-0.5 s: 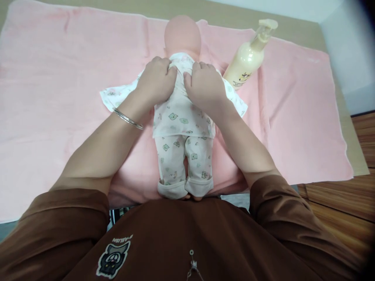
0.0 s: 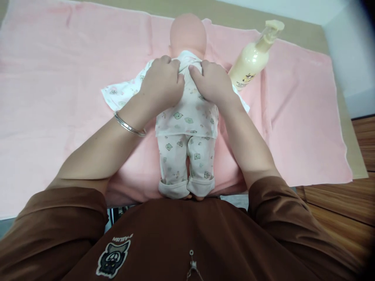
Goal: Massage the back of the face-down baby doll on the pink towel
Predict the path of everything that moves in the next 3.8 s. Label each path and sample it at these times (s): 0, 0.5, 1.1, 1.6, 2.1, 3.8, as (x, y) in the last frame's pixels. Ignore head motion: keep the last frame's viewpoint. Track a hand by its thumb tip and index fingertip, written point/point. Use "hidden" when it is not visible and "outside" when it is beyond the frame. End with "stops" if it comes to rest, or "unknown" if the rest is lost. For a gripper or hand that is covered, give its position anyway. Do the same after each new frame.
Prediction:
left hand: (180, 76)/(182, 82) (183, 68)/(183, 63) (184, 68)/(177, 60) (183, 68)/(177, 62) (176, 65)/(191, 62) outside/(240, 20)
right hand: (192, 65)/(197, 74) (191, 71)/(194, 70) (190, 70)/(196, 69) (191, 69)/(196, 69) (196, 70)/(193, 45) outside

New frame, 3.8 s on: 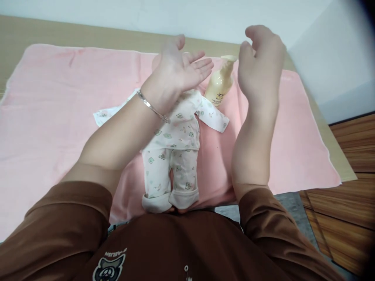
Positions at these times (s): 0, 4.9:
left hand: (186, 43)/(204, 56) (125, 53)/(158, 67)
right hand: (249, 42)/(243, 23) (143, 81)/(136, 60)

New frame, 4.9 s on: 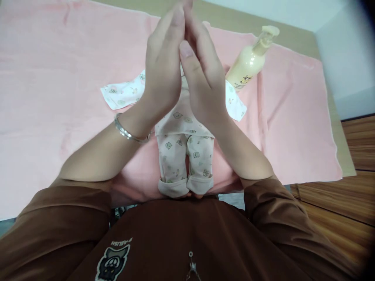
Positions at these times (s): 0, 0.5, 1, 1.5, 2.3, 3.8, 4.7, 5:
left hand: outside/(199, 26) (178, 72)/(183, 61) (175, 71)/(182, 58) (182, 77)/(187, 75) (181, 81)/(187, 80) (178, 73)/(178, 61) (177, 70)/(183, 73) (186, 78)/(183, 60)
right hand: (185, 42)/(175, 11) (195, 72)/(195, 56) (191, 73)/(201, 59) (192, 68)/(200, 59) (193, 70)/(198, 60) (190, 70)/(195, 69) (186, 81)/(188, 69) (194, 69)/(198, 59)

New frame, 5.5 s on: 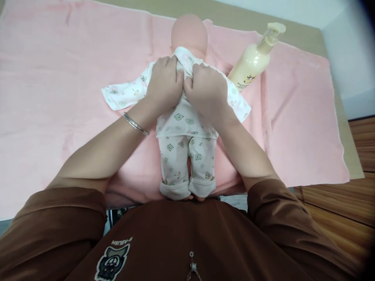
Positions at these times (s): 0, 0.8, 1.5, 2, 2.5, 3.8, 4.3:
left hand: (178, 71)/(184, 71) (186, 63)/(182, 66) (189, 67)/(180, 61) (187, 74)/(188, 76) unknown
right hand: (194, 76)/(192, 78) (191, 70)/(198, 71) (191, 71)/(198, 68) (192, 70)/(199, 69) (189, 78)/(182, 75) (189, 74)/(194, 73) (189, 68)/(198, 70)

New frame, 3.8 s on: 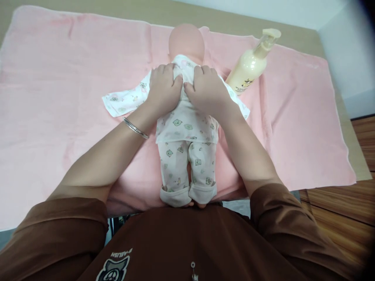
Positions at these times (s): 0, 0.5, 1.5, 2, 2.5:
right hand: (187, 81)/(192, 80) (187, 75)/(197, 76) (197, 73)/(195, 69) (194, 79)/(190, 75) (187, 85)/(191, 74)

